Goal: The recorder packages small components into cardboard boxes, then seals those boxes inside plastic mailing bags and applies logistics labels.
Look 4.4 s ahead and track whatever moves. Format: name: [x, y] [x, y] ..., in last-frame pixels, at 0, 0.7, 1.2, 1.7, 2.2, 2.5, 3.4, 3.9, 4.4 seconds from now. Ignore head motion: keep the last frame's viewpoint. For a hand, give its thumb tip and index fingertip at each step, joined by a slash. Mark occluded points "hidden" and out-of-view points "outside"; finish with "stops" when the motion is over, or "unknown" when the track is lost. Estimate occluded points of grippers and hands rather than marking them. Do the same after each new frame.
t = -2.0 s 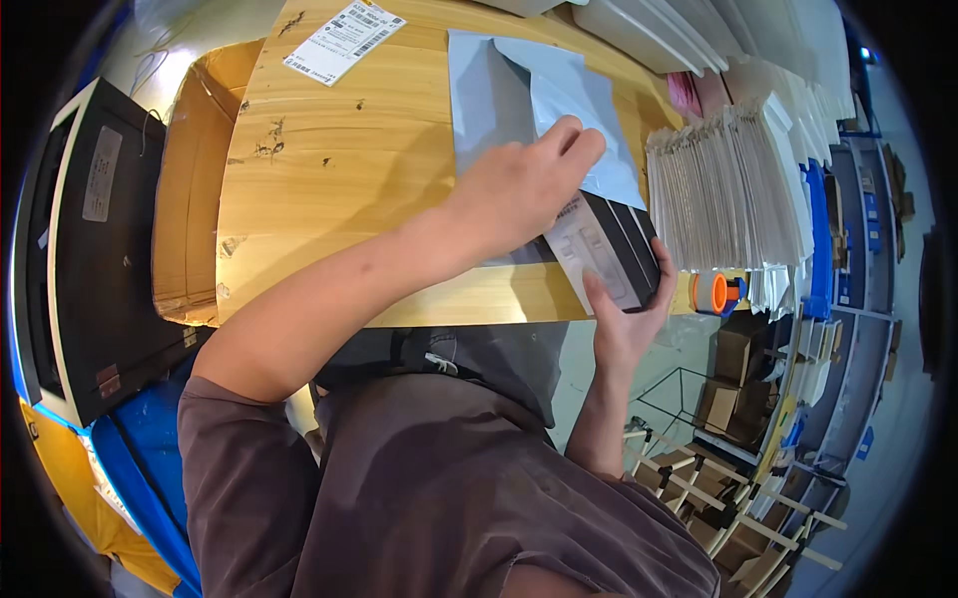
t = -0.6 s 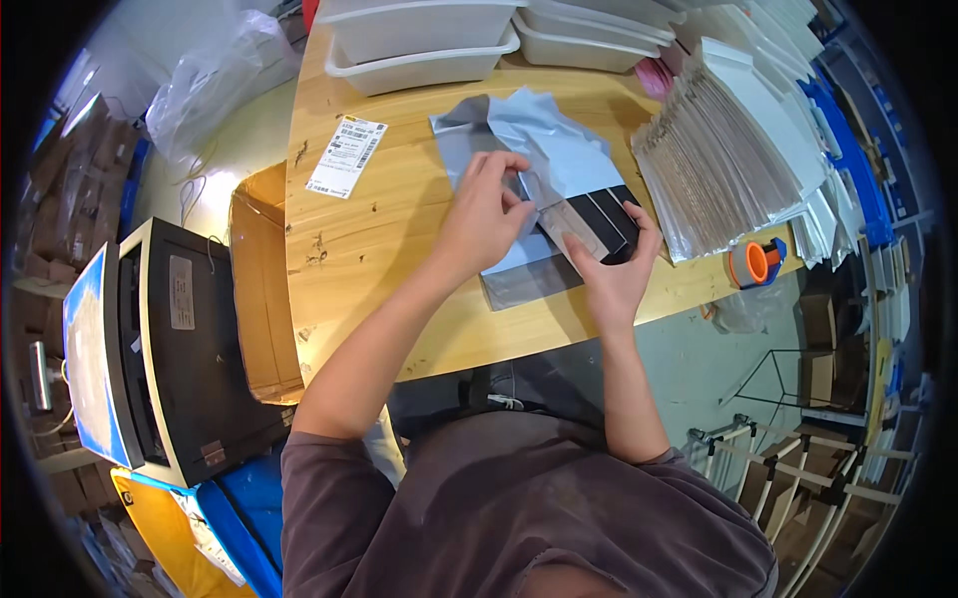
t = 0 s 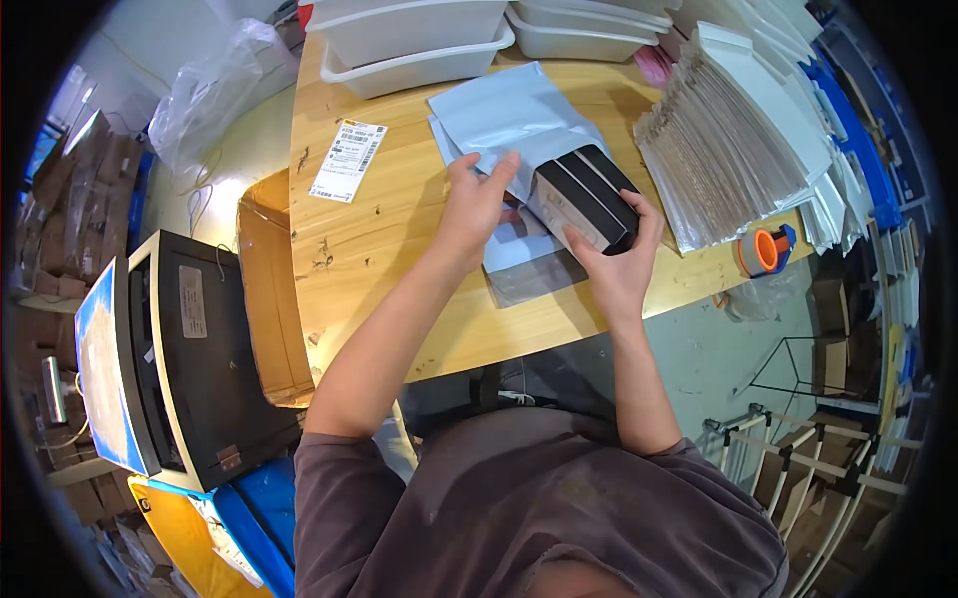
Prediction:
stack of black product boxes: [584, 199] [602, 211] [602, 180] [600, 184] [607, 184] [570, 194] [596, 194] [558, 199] [572, 197]
light blue plastic mailing bag: [509, 123] [560, 129] [556, 122] [559, 133] [535, 124] [516, 107] [481, 122] [472, 127] [451, 119]
left hand: [517, 163]/[481, 158] [553, 175]/[484, 159] [538, 182]/[523, 168] [548, 206]/[543, 198] [559, 194]/[540, 174] [508, 145]/[530, 151] [506, 163]/[491, 161] [496, 168]/[418, 101] [480, 174]/[477, 126]
right hand: [572, 235]/[621, 195] [564, 233]/[630, 198] [567, 209]/[638, 176] [568, 208]/[634, 176] [571, 225]/[640, 178] [550, 249]/[612, 198] [600, 235]/[640, 183] [565, 246]/[596, 180] unknown

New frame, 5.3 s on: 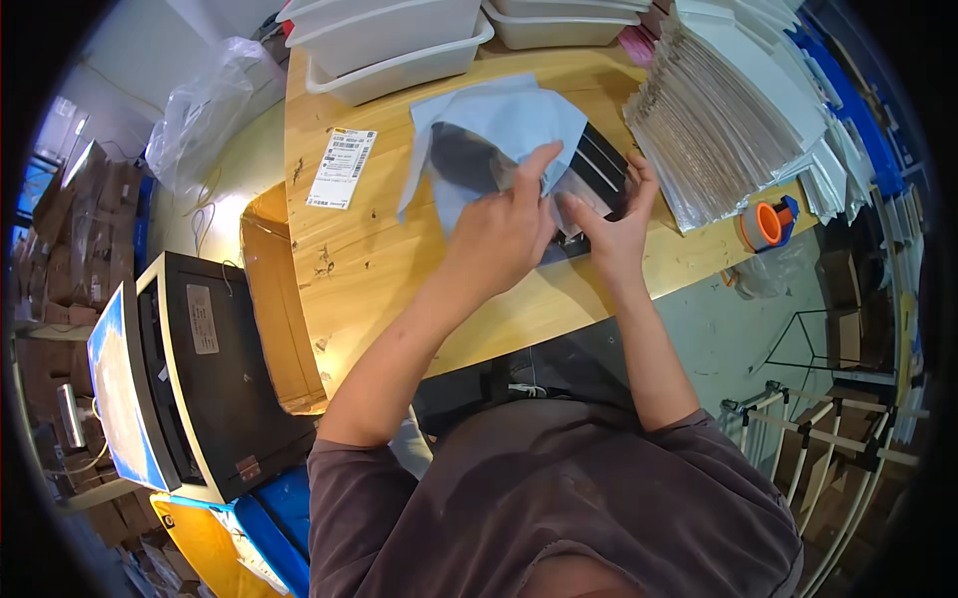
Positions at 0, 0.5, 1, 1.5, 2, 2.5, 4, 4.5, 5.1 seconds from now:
stack of black product boxes: [590, 179] [593, 176] [559, 186] [581, 205] hidden hidden hidden hidden hidden
light blue plastic mailing bag: [501, 138] [502, 121] [484, 131] [534, 118] [495, 74] [441, 91] [506, 147] stops
left hand: [544, 210]/[541, 145] [483, 168]/[462, 148] [507, 162]/[508, 150] [557, 190]/[548, 172] [551, 198]/[537, 208] [541, 132]/[523, 67] [494, 257]/[479, 232] [492, 250]/[474, 223] [489, 237]/[485, 247]
right hand: [565, 206]/[615, 158] [569, 207]/[631, 162] [540, 229]/[612, 171] [531, 208]/[613, 162] [507, 110]/[534, 59] [480, 137]/[484, 92] [478, 151]/[477, 120] [475, 148]/[481, 110] [476, 140]/[477, 103]

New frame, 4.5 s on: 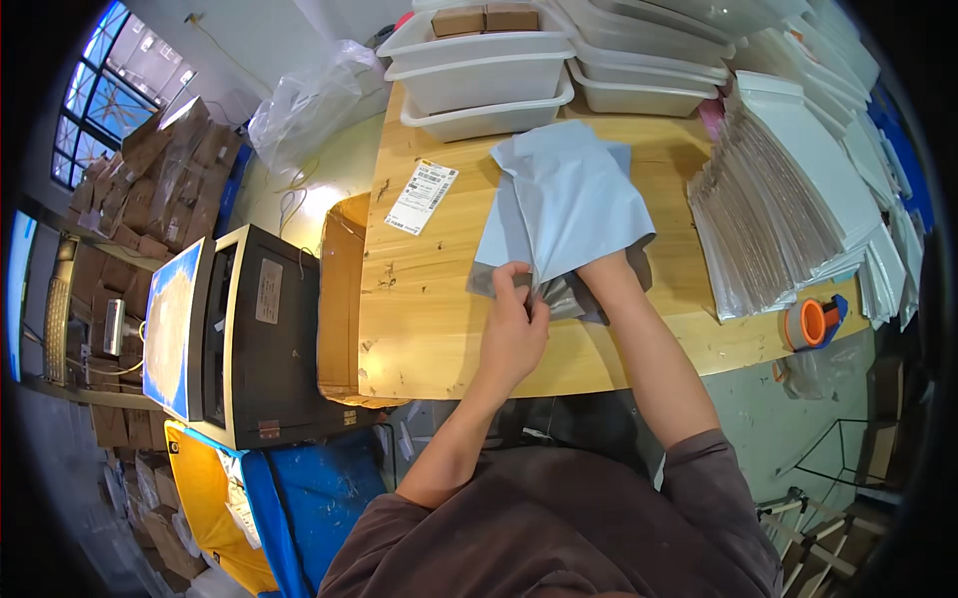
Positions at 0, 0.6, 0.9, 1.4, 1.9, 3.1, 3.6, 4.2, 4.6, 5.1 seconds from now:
light blue plastic mailing bag: [575, 206] [569, 201] [577, 213] [560, 246] [559, 265] [562, 273] [566, 280] [563, 290] [560, 268] [561, 233]
left hand: [536, 301]/[526, 273] [536, 289]/[530, 297] [523, 293]/[520, 303] [506, 351]/[507, 360] [514, 367]/[520, 367] [527, 373]/[534, 372] [514, 378]/[522, 378] [494, 318]/[525, 284] [510, 313]/[551, 301] [511, 260]/[516, 256]
right hand: [542, 204]/[554, 168] [541, 198]/[550, 162] [554, 234]/[562, 195] [584, 365]/[594, 325] [546, 364]/[543, 347] [551, 366]/[547, 359] [703, 341]/[696, 336] [657, 304]/[636, 277] [653, 306]/[622, 292] [632, 255]/[624, 251]

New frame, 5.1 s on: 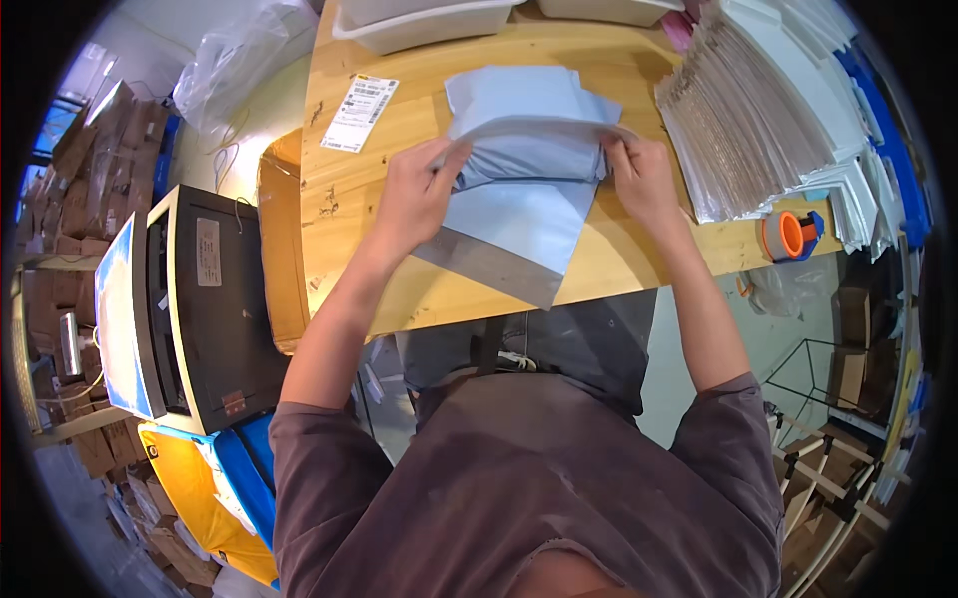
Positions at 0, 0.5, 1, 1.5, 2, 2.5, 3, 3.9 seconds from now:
light blue plastic mailing bag: [527, 127] [521, 98] [506, 104] stops
white shipping label: [361, 112] [361, 112] [361, 112] [361, 112] [474, 28] [536, 28] [504, 73] outside
left hand: [469, 165]/[473, 161] [520, 119]/[507, 83] [505, 152]/[514, 109] [295, 129]/[278, 145] [440, 82]/[439, 86] [478, 97]/[485, 89] [484, 106]/[489, 94] [249, 123]/[254, 118]
right hand: [602, 156]/[592, 152] [559, 120]/[561, 94] [545, 105]/[508, 79] [552, 60]/[543, 53] [517, 81]/[521, 37] [536, 69]/[551, 20] [514, 89]/[513, 48] [666, 13]/outside

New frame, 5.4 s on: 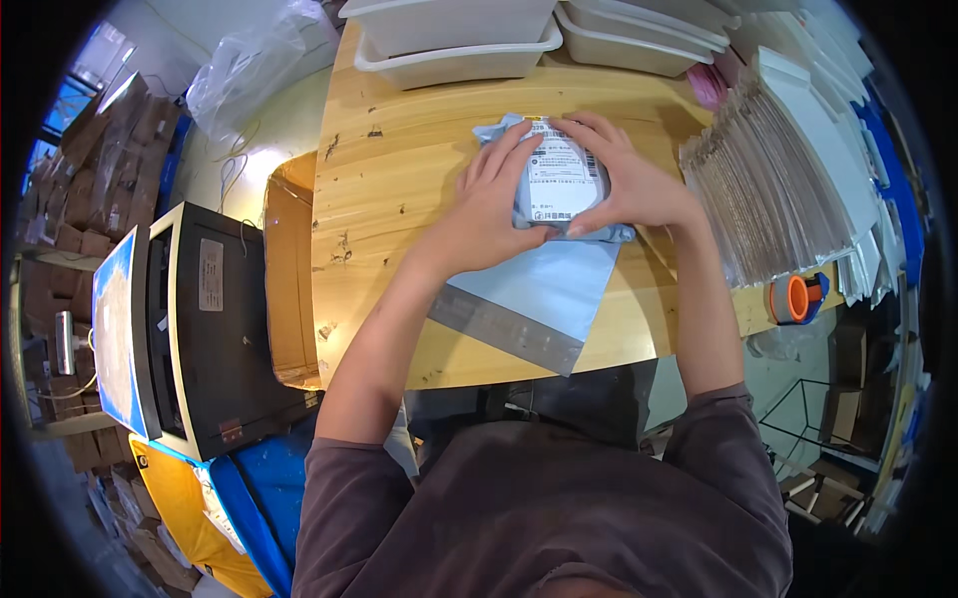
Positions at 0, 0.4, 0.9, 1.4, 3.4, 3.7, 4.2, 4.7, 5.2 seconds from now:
light blue plastic mailing bag: [557, 182] [557, 181] [549, 174] [137, 248] hidden hidden hidden hidden hidden
flat pile of light blue mailing bags: [536, 284] [536, 284] [536, 284] [536, 284] [524, 253] [565, 231] [578, 224] [589, 290] [589, 290]
white plastic tub: outside outside outside outside outside outside outside outside [388, 51]
small brown cardboard box: hidden hidden hidden outside outside outside outside outside [490, 6]
left hand: [548, 232]/[541, 142] [545, 241]/[539, 139] [540, 239]/[502, 92] [118, 273]/[119, 277] [69, 356]/[71, 355] [322, 141]/[321, 122] outside [139, 94]/[132, 101] [137, 291]/[132, 330]
right hand: [574, 220]/[571, 122] [569, 230]/[553, 126] [573, 245]/[568, 100] [567, 155]/[562, 104] [542, 190]/[549, 141] [563, 206]/[551, 157] [569, 172]/[562, 133] [557, 174]/[551, 144] [576, 147]/[573, 122]

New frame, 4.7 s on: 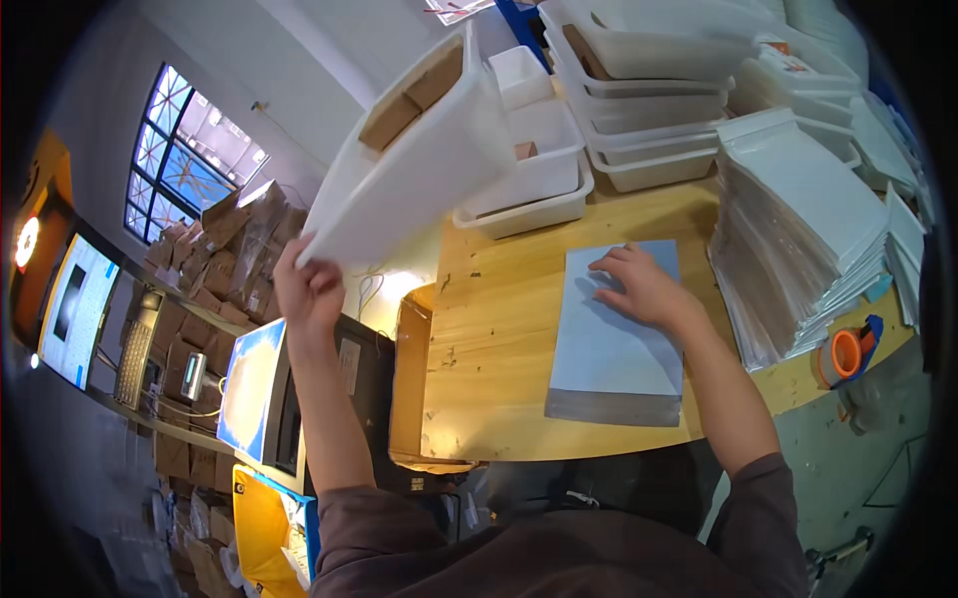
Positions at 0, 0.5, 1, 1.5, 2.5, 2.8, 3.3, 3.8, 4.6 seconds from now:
white plastic tub: [412, 157] [426, 257] [493, 228] [480, 246] [569, 221] [764, 182] hidden hidden [516, 7]
small brown cardboard box: [389, 123] [412, 188] [547, 232] hidden hidden [586, 223] stops
small brown cardboard box: [436, 79] [480, 220] [593, 197] [677, 264] stops
small brown cardboard box: hidden [415, 261] [533, 322] [547, 336] [625, 310] [642, 303] stops
small brown cardboard box: hidden [492, 284] [559, 269] [617, 256] [617, 256] [617, 256] [617, 256] [617, 256] hidden
small brown cardboard box: hidden [379, 339] hidden hidden hidden [535, 296] stops
small brown cardboard box: hidden [457, 351] [580, 371] [567, 369] stops
white shipping label: hidden hidden hidden hidden hidden [479, 306] [483, 267] [491, 253] [477, 258]
left hand: [306, 238]/[301, 241] [313, 347]/[304, 365] [452, 358]/[452, 363] [398, 375]/[398, 378] [461, 332]/[454, 334] [478, 303]/[467, 289] [481, 290]/[450, 267] [494, 279]/[461, 262] [469, 280]/[449, 260]
right hand: [605, 295]/[598, 271] [616, 269]/[613, 249] [554, 381]/[544, 302] [594, 390]/[577, 305] [716, 331]/[668, 275] [840, 415]/[862, 333] unknown

